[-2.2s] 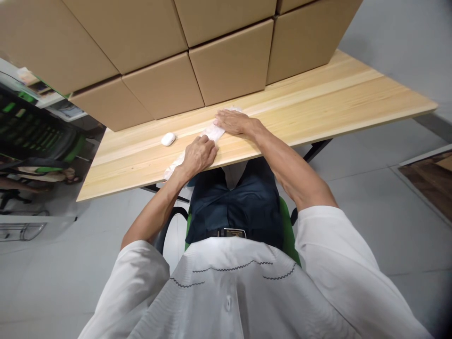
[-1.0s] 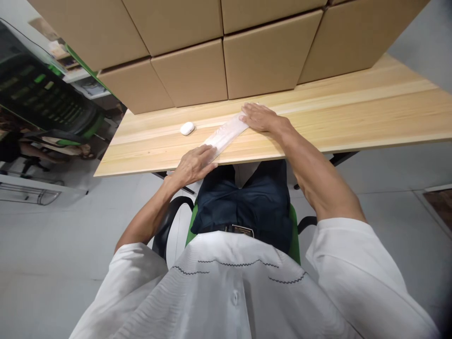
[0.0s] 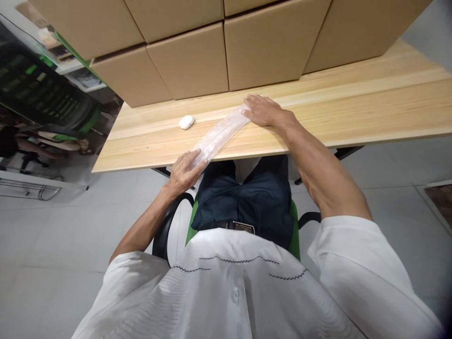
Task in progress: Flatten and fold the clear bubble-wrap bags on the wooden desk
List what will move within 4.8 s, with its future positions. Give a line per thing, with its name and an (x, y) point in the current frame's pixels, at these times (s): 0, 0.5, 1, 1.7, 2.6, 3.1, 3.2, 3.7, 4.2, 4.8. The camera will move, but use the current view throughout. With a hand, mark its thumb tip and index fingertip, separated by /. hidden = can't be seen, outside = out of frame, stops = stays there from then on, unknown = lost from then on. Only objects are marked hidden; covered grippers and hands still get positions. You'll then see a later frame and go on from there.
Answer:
left hand: (200, 168)/(204, 162) (195, 168)/(196, 162) (191, 168)/(192, 166) (194, 172)/(194, 174) (190, 173)/(188, 180) (180, 173)/(183, 171) (177, 167)/(176, 158) (221, 145)/(218, 128) (218, 146)/(217, 130) (241, 142)/(239, 122)
right hand: (239, 112)/(241, 99) (239, 112)/(241, 99) (239, 112)/(242, 99) (241, 112)/(243, 99) (241, 113)/(244, 98) (241, 113)/(244, 98) (241, 113)/(245, 98) (240, 111)/(248, 97) stops

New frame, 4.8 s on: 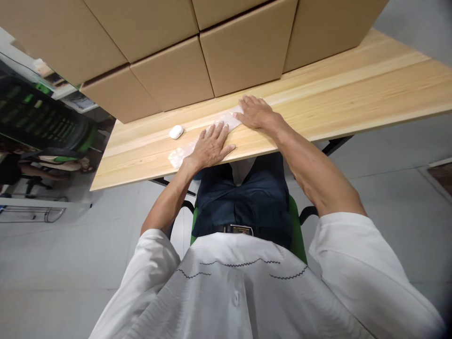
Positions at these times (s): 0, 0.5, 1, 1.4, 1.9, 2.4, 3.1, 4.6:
clear bubble-wrap bag: (216, 130) (217, 130) (217, 130) (218, 128) (224, 127) (236, 139) (241, 139) (236, 133)
left hand: (233, 145)/(229, 126) (233, 146)/(228, 128) (233, 146)/(227, 129) (232, 146)/(227, 129) (232, 149)/(231, 134) (240, 146)/(243, 137) (254, 157)/(255, 138) (256, 149)/(256, 143)
right hand: (232, 114)/(238, 100) (231, 113)/(238, 100) (232, 113)/(238, 100) (235, 110)/(244, 97) (254, 108)/(253, 95) (271, 148)/(263, 133) (282, 152)/(269, 148) (273, 146)/(263, 147)

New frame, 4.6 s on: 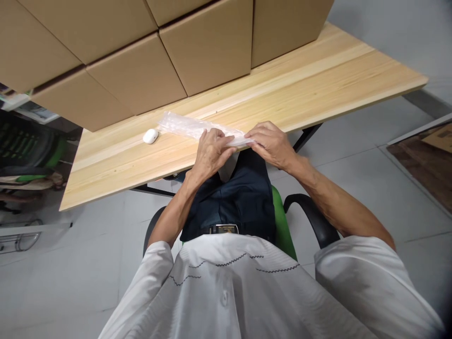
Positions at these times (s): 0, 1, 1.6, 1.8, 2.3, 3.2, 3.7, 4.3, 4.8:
clear bubble-wrap bag: (211, 133) (211, 133) (209, 134) (208, 134) (205, 130) (204, 131) (202, 130) (202, 132) (206, 135)
left hand: (233, 146)/(233, 141) (229, 140)/(225, 146) (228, 141)/(228, 136) (225, 142)/(228, 138) (216, 151)/(221, 151) (211, 162)/(217, 154) (203, 162)/(208, 160) (200, 171)/(205, 169) (190, 181)/(194, 175)
right hand: (247, 142)/(240, 144) (239, 134)/(246, 138) (237, 152)/(226, 140) (237, 151)/(228, 140) (237, 151)/(226, 152) (224, 159)/(222, 166) (213, 169)/(212, 174) (198, 174)/(201, 174) (208, 162)/(196, 158)

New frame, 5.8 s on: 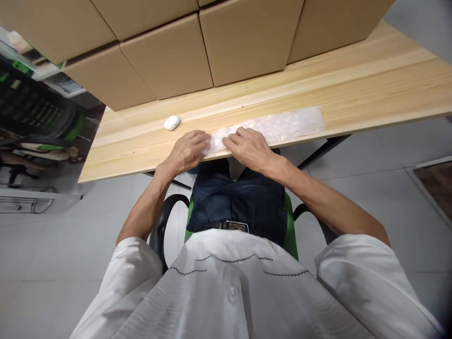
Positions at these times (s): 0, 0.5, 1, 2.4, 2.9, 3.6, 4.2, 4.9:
clear bubble-wrap bag: (263, 130) (262, 130) (263, 128) (234, 103) (235, 104) (231, 108) stops
left hand: (204, 153)/(210, 152) (211, 148)/(211, 152) (219, 146)/(216, 150) (218, 146)/(217, 145) (220, 147)/(220, 148) (220, 148)/(221, 147) (214, 153)/(217, 148) (211, 161)/(209, 140)
right hand: (232, 143)/(227, 147) (233, 143)/(228, 148) (235, 138)/(233, 142) (220, 119)/(218, 125) (234, 110)/(224, 106) (224, 144)/(213, 124) (222, 148)/(215, 135) (223, 150)/(214, 136)

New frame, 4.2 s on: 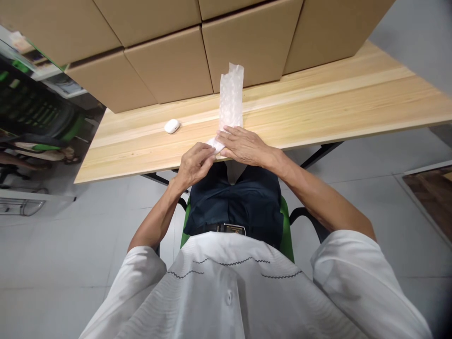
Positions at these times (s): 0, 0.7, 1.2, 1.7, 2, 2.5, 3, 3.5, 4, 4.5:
clear bubble-wrap bag: (230, 114) (230, 116) (228, 118) (224, 119) (222, 116) (220, 117) (230, 114) (243, 112) (237, 118) (234, 120)
left hand: (213, 156)/(216, 151) (210, 164)/(209, 143) (206, 165)/(207, 146) (213, 151)/(210, 140) (219, 139)/(216, 127) (220, 127)/(220, 126) (218, 150)/(215, 134) (203, 153)/(209, 151) (188, 138)/(184, 138) (181, 131)/(172, 134)
right hand: (221, 152)/(214, 139) (222, 154)/(214, 139) (225, 156)/(214, 144) (227, 151)/(217, 148) (225, 153)/(222, 144) (226, 152)/(225, 152) (221, 156)/(215, 144) (236, 138)/(229, 130) (255, 131)/(246, 133) (267, 137)/(257, 140)

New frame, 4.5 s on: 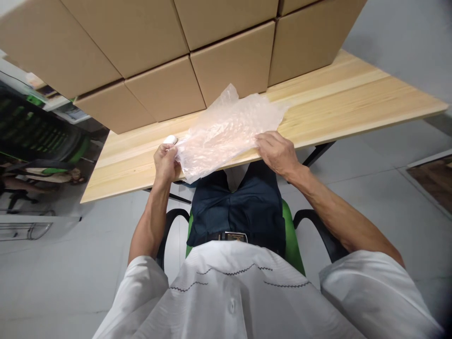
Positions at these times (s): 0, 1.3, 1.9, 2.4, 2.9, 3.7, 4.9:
clear bubble-wrap bag: (227, 132) (233, 141) (233, 147) (231, 146) (235, 147) (238, 146) (238, 145)
left hand: (179, 146)/(171, 150) (200, 131)/(199, 133) (208, 132)/(209, 123) (219, 152)/(218, 141) (217, 148)/(214, 135) stops
right hand: (260, 145)/(251, 148) (268, 157)/(257, 158) (232, 140)/(225, 134) (237, 128)/(243, 122) (245, 119)/(246, 108) (264, 112)/(265, 104) (265, 112)/(266, 105)

